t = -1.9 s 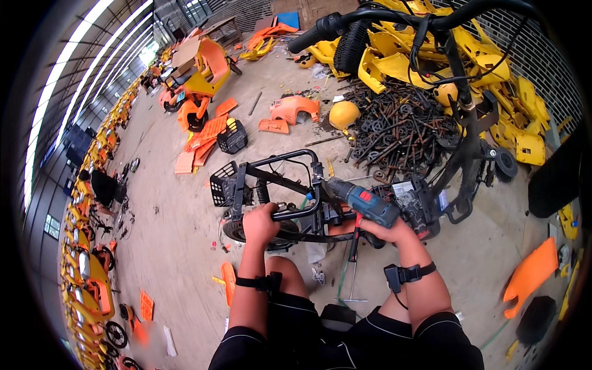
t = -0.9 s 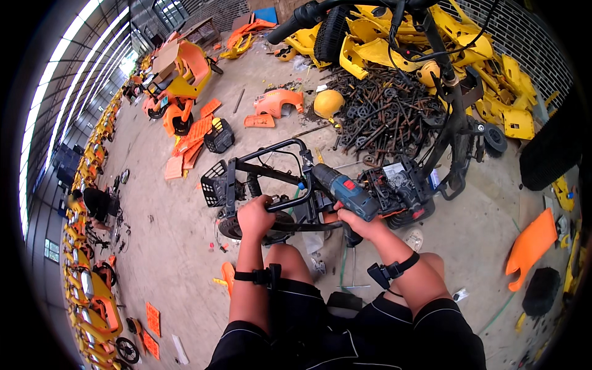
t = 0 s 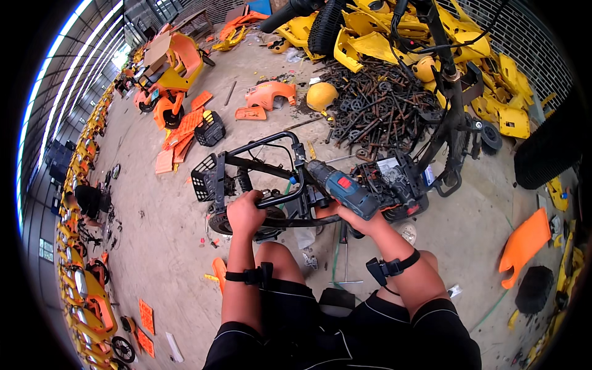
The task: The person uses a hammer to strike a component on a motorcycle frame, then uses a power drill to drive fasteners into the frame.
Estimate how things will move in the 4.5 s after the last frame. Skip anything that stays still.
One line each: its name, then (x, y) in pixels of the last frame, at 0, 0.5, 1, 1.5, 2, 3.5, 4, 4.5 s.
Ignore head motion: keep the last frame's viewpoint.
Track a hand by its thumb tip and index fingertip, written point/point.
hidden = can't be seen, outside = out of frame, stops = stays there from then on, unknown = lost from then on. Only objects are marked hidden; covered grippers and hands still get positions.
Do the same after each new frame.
teal cordless drill: (344, 191) (341, 191) (384, 166) (393, 165) (395, 158) (394, 169) (401, 165) (408, 176)
left hand: (261, 206)/(260, 197) (261, 209)/(260, 198) (264, 210)/(263, 200) (264, 208)/(262, 202) (264, 207)/(261, 196) (255, 220)/(250, 208) (259, 210)/(257, 199) (260, 208)/(260, 198)
right hand: (338, 209)/(337, 199) (339, 208)/(338, 197) (367, 167)/(366, 163) (403, 154)/(399, 154) (405, 150)/(399, 149) (386, 167)/(384, 174) (384, 176)/(392, 169) (375, 175)/(385, 166)

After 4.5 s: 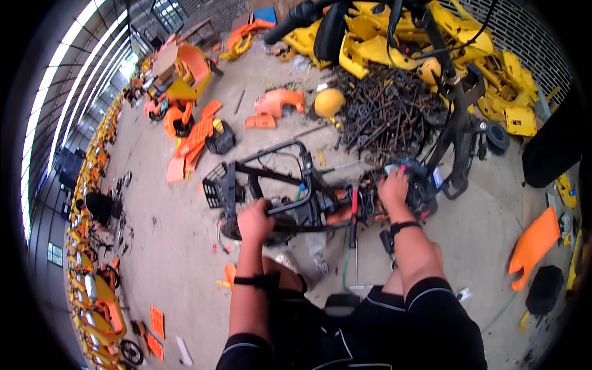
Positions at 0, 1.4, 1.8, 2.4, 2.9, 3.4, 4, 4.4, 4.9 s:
teal cordless drill: (415, 179) (403, 178) stops
grey and black impact wrench with red trim: hidden (373, 207) (362, 171) (354, 176) (339, 176) (333, 170) (316, 149) (293, 138) (280, 142)
left hand: (269, 214)/(269, 205) (272, 214)/(270, 206) (272, 213)/(270, 205) (270, 213)/(269, 205) (275, 209)/(274, 202) (278, 207)/(275, 203) (279, 209)/(276, 203) (247, 213)/(248, 194) unknown
right hand: (383, 180)/(392, 170) (380, 224)/(386, 216) (355, 190)/(357, 176) (347, 187)/(341, 174) (343, 181)/(336, 165) (344, 180)/(341, 175) (343, 166)/(345, 158) (335, 146)/(336, 140) (326, 139)/(328, 135)

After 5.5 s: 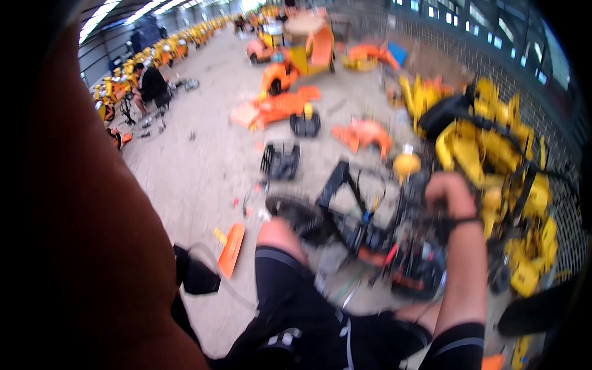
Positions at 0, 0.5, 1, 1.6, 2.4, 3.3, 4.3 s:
grey and black impact wrench with red trim: (421, 191) (423, 200) (431, 204) (430, 189) (447, 201) stops
right hand: (440, 213)/(441, 207) (431, 218)/(433, 215) (433, 219)/(436, 212) (437, 208)/(444, 200) (438, 195)/(439, 197) (444, 196)/(446, 190) (441, 194)/(444, 189)

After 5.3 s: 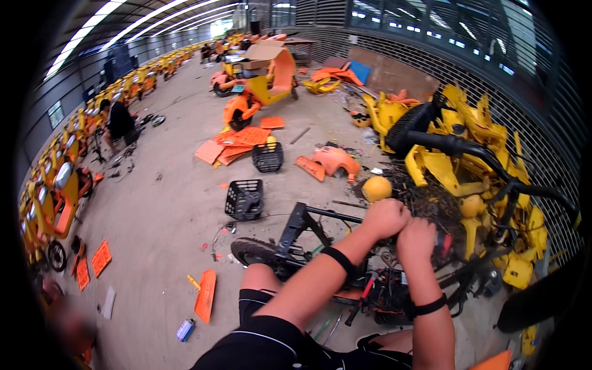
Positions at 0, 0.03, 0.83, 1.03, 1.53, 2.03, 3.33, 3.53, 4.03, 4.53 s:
grey and black impact wrench with red trim: (416, 237) (414, 235) (407, 234) (408, 238) (406, 239) (405, 237) (403, 224) (397, 221) (394, 236) (387, 221)
left hand: (403, 208)/(394, 213) (402, 208)/(394, 213) (380, 206)/(383, 207) (384, 207)/(386, 208) (382, 209)/(385, 209) (381, 208)/(385, 209) (379, 207)/(375, 206) (345, 238)/(341, 234) (335, 255)/(328, 258) (339, 255)/(333, 257)
right hand: (405, 227)/(407, 226) (404, 225)/(406, 226) (398, 226)/(400, 226) (400, 229)/(402, 229) (399, 230)/(401, 231) (398, 230)/(401, 229) (395, 217)/(398, 218) (395, 213)/(397, 214) (387, 222)/(391, 222) (381, 214)/(386, 214)

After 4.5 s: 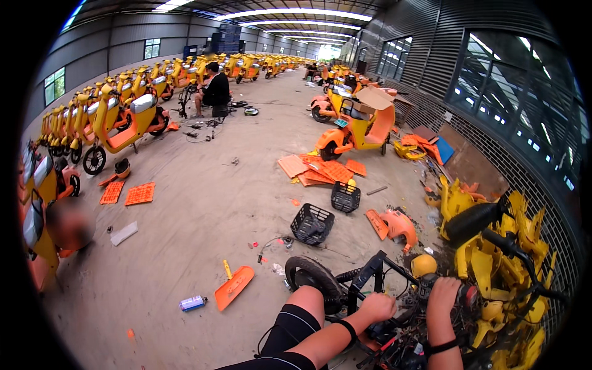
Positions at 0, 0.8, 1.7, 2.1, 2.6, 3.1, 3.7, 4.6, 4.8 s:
grey and black impact wrench with red trim: (442, 291) (441, 307) (448, 295) (449, 298) stops
left hand: (393, 305)/(386, 305) (395, 309)/(379, 312) (380, 311)/(377, 312) (382, 313)/(376, 316) (382, 314)/(376, 316) (381, 315)/(373, 319) stops
right hand: (441, 284)/(443, 285) (444, 296)/(448, 297) (450, 288)/(454, 288) (450, 290)/(455, 290) (449, 288)/(450, 290) (449, 290)/(452, 291) stops

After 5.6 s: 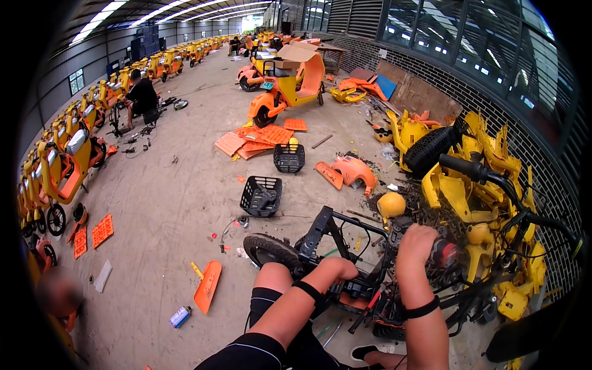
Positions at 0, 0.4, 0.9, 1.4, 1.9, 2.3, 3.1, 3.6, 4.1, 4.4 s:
grey and black impact wrench with red trim: (421, 244) (422, 244) (418, 239) (426, 244) (422, 249) (420, 239) (426, 247) (429, 254) stops
left hand: (352, 276)/(344, 281) (350, 277)/(343, 282) (350, 277)/(342, 281) (354, 277)/(346, 282) (360, 274)/(354, 273) (394, 231)/(393, 220) (421, 221)/(415, 227) (427, 224)/(419, 231) stops
right hand: (414, 233)/(420, 233) (416, 233)/(421, 233) (411, 231)/(415, 230) (422, 235)/(425, 236) (414, 241)/(418, 241) (412, 235)/(415, 234) (421, 244)/(424, 243) (425, 248)/(428, 246) stops

